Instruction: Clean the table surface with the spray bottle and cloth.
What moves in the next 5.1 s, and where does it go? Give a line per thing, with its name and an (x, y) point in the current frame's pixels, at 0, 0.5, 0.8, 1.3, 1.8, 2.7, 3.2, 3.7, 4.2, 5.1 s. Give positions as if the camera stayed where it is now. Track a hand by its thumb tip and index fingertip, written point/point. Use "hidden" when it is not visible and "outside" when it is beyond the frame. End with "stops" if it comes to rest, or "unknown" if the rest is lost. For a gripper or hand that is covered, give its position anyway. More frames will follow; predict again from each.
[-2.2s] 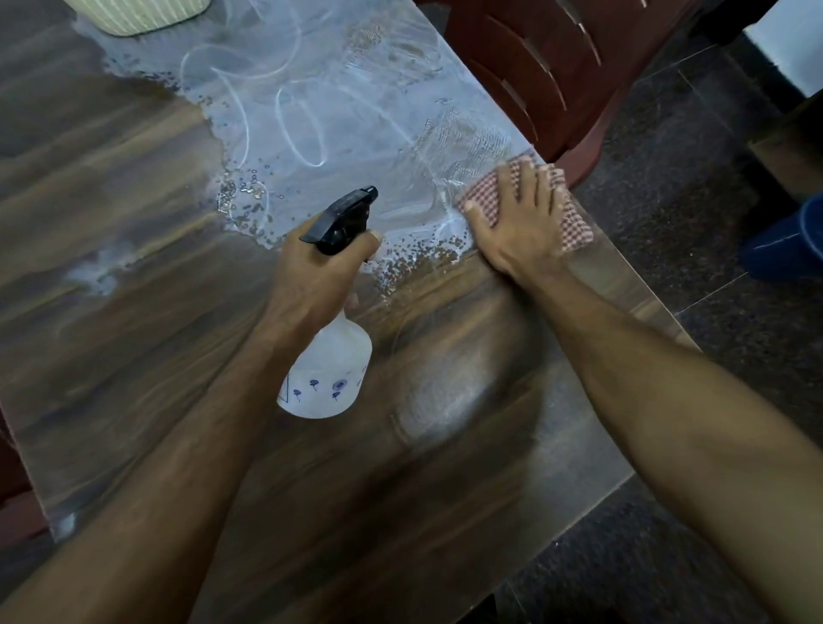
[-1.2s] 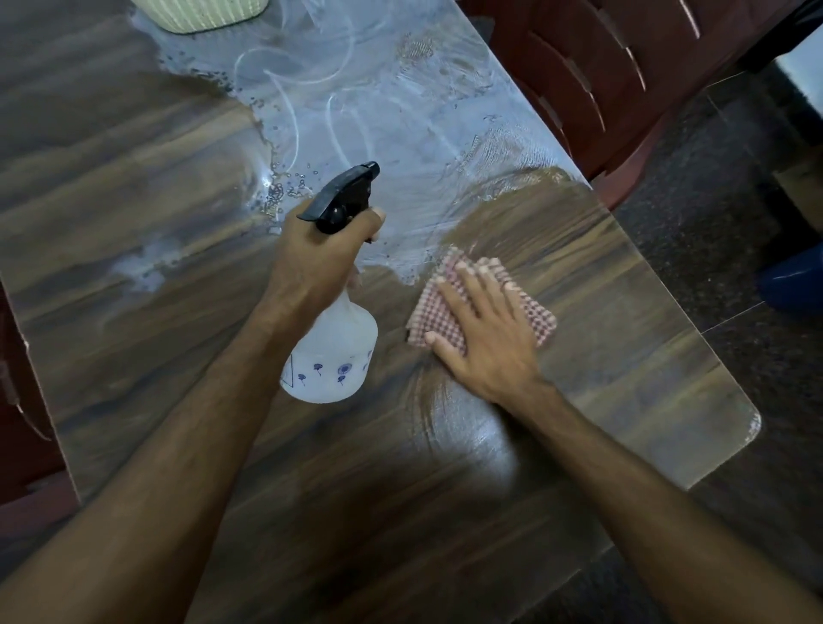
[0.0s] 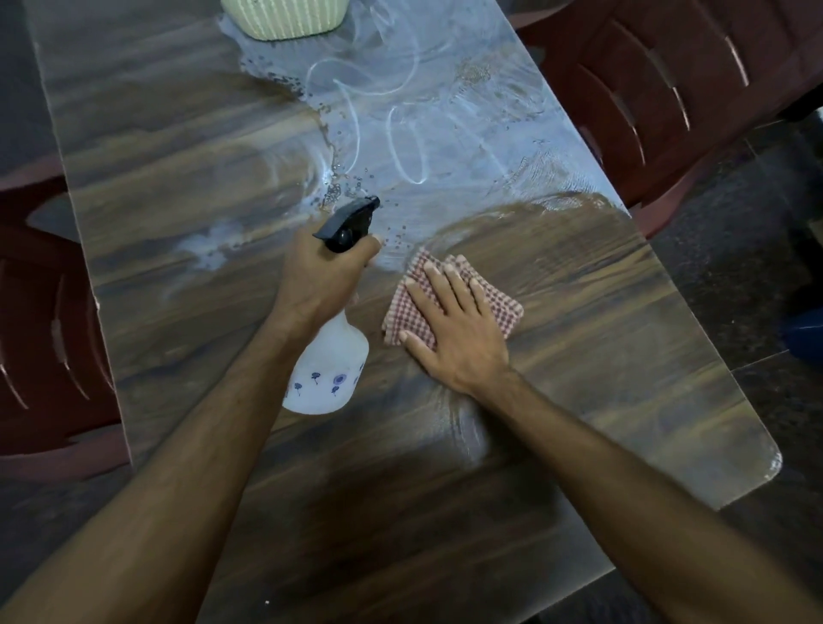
white spray bottle with black trigger: (332, 337) (364, 321) (426, 286) (453, 274) (401, 287) (390, 324) (410, 312) (396, 302) (340, 299) (285, 302)
red and white checkered cloth: (450, 302) (471, 305) (506, 297) (510, 296) (519, 291) (544, 194) (580, 181) (549, 216) (426, 250) (375, 179)
left hand: (373, 239)/(364, 254) (409, 217)/(387, 236) (477, 181)/(460, 190) (497, 170)/(493, 155) (409, 180)/(409, 197) (395, 208)/(380, 202) (419, 201)/(406, 197) (400, 191)/(396, 183) (343, 189)/(334, 185) (282, 190)/(279, 192)
right hand: (404, 330)/(415, 277) (430, 336)/(436, 284) (466, 328)/(470, 277) (474, 328)/(476, 278) (486, 324)/(483, 278) (504, 204)/(522, 163) (549, 182)/(564, 146) (514, 235)/(515, 190) (392, 286)/(383, 234) (336, 193)/(340, 153)

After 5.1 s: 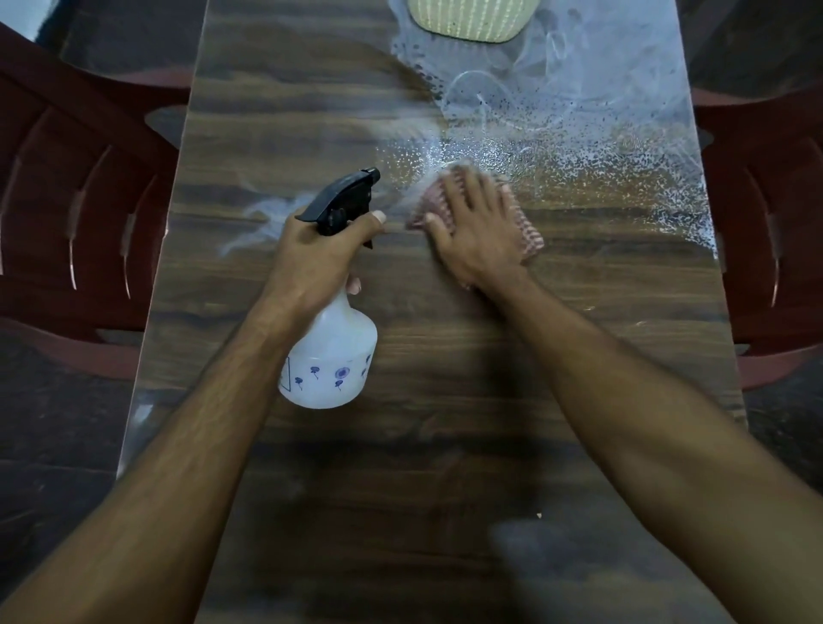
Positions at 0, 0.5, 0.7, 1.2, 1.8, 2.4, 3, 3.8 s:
white spray bottle with black trigger: (333, 322) (344, 301) (357, 295) (409, 317) (546, 334) (561, 320) (532, 299) (497, 287)
red and white checkered cloth: (476, 215) (449, 262) (443, 249) (596, 222) (664, 201) (672, 177) (662, 180) (517, 184)
left hand: (379, 210)/(375, 207) (396, 197)/(392, 203) (413, 189)/(409, 194) (468, 211)/(457, 205) (594, 231)/(571, 226) (595, 210)/(578, 206) (566, 191)/(550, 191) (525, 176)/(509, 180)
right hand: (431, 215)/(453, 175) (400, 279)/(416, 230) (399, 266)/(414, 220) (549, 215)/(575, 179) (622, 200)/(636, 162) (636, 180)/(645, 143) (622, 187)/(630, 146) (479, 211)/(469, 172)

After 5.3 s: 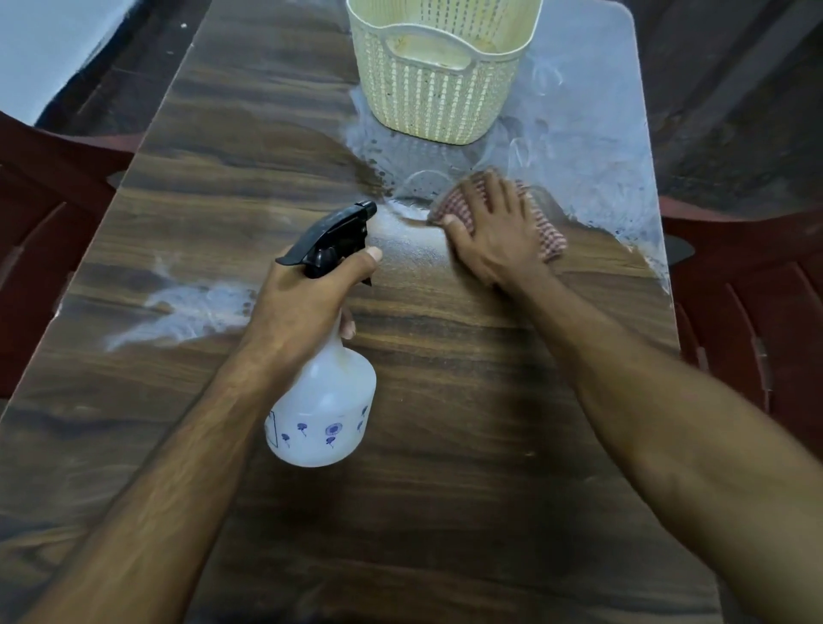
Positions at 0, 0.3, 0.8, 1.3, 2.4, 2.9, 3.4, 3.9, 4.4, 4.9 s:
white spray bottle with black trigger: (327, 364) (369, 353) (452, 356) (481, 367) (534, 582) outside outside outside outside outside
red and white checkered cloth: (498, 219) (542, 278) (561, 270) (623, 219) (600, 332) (719, 581) outside outside outside outside
left hand: (372, 248)/(370, 255) (421, 243)/(415, 245) (510, 246)/(496, 250) (536, 261)/(520, 271) (592, 402)/(582, 391) outside outside outside unknown
right hand: (448, 215)/(469, 178) (496, 291)/(502, 246) (514, 283)/(518, 237) (583, 215)/(595, 181) (606, 306)/(574, 306) (733, 559)/(656, 513) outside outside outside outside

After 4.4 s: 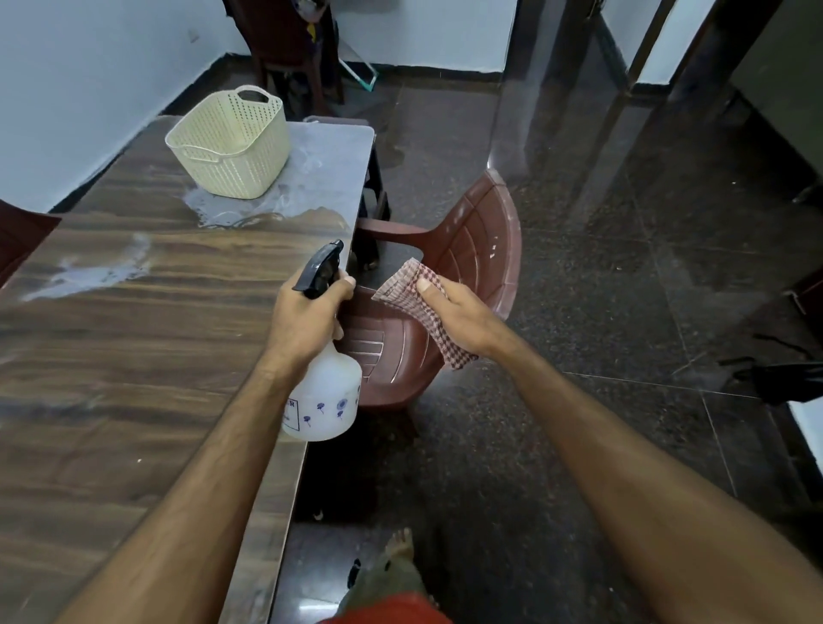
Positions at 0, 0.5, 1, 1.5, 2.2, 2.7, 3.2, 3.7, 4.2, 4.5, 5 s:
white spray bottle with black trigger: (324, 367) (391, 258) (419, 205) (458, 175) (428, 137) (428, 123) (416, 120) (333, 114) (232, 66) (224, 118) (237, 147)
red and white checkered cloth: (424, 306) (474, 203) (479, 156) (490, 119) (441, 97) (416, 80) (389, 78) (314, 62) (225, 70) (226, 119) (255, 147)
left hand: (351, 283)/(348, 284) (403, 183)/(406, 183) (425, 142)/(427, 142) (446, 113)/(443, 118) (405, 89)/(401, 96) (398, 82)/(392, 88) (382, 82)/(377, 90) (296, 71)/(286, 84) (186, 20)/(189, 27) (190, 84)/(186, 98) (230, 121)/(202, 142)
right hand: (424, 284)/(406, 287) (477, 172)/(459, 187) (476, 128)/(463, 146) (487, 98)/(480, 110) (434, 76)/(426, 93) (405, 66)/(404, 82) (376, 65)/(373, 80) (299, 45)/(303, 68) (208, 58)/(215, 80) (215, 116)/(216, 126) (250, 145)/(238, 155)

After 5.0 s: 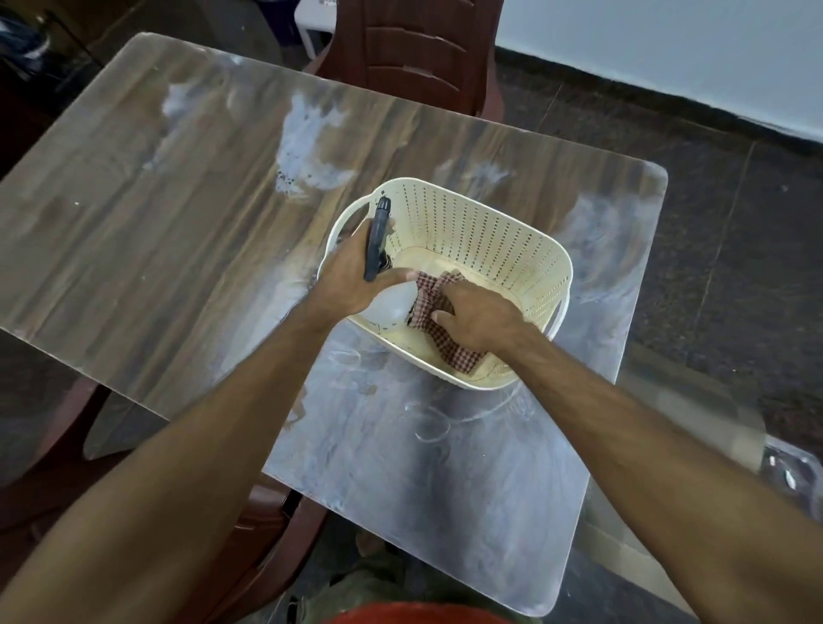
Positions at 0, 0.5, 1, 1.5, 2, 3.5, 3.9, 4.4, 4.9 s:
white spray bottle with black trigger: (385, 286) (378, 287) (378, 287) (250, 316) (160, 287) (172, 281) (141, 264) (90, 263) (324, 444)
red and white checkered cloth: (444, 319) (457, 322) (457, 322) (322, 306) (215, 256) (227, 263) (203, 205) (180, 109) (421, 235)
cream plastic basket: (446, 283) (446, 283) (445, 286) (300, 280) (179, 237) stops
left hand: (420, 273)/(388, 229) (318, 247)/(321, 224) (338, 236)/(343, 239) (166, 284)/(178, 299) (55, 282)/(82, 295) (147, 272)/(139, 272) (110, 246)/(103, 242) outside/(22, 184) (305, 373)/(308, 387)
right hand: (433, 310)/(444, 291) (520, 297)/(532, 271) (552, 308)/(569, 280) (400, 240)/(403, 214) (256, 163)/(241, 162) (229, 270)/(216, 261) (196, 200)/(197, 191) (172, 103)/(168, 84) (412, 226)/(411, 209)

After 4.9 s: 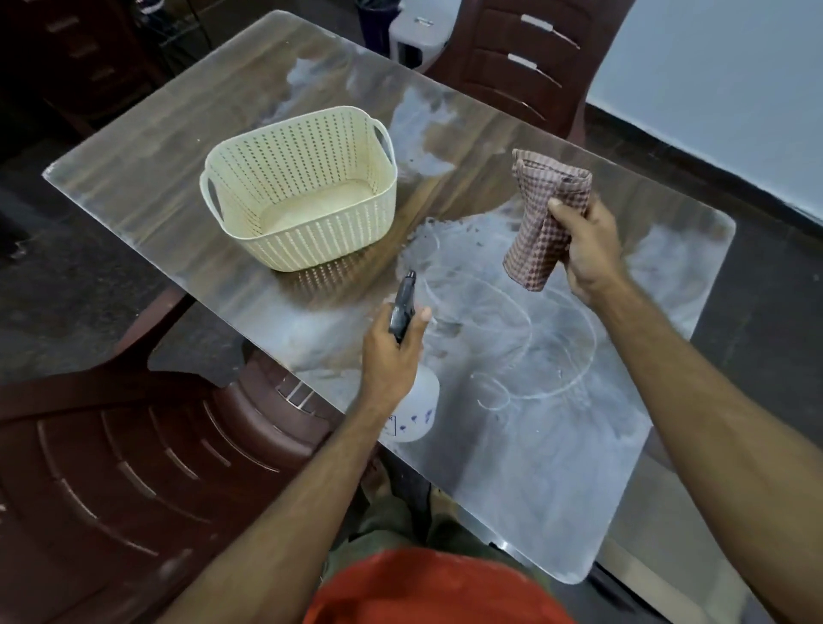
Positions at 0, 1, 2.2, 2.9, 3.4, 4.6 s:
white spray bottle with black trigger: (410, 383) (426, 412) (368, 518) (344, 562) (346, 569) (380, 402)
red and white checkered cloth: (544, 216) (569, 253) (525, 259) (542, 326) (537, 352) (482, 329)
left hand: (429, 308)/(417, 325) (450, 357)/(446, 355) (400, 449)/(391, 456) (358, 493)/(356, 511) (367, 503)/(362, 516) (410, 330)/(407, 327)
right hand: (547, 204)/(548, 190) (570, 243)/(573, 230) (528, 252)/(526, 237) (541, 316)/(544, 304) (532, 345)/(536, 327) (460, 352)/(461, 315)

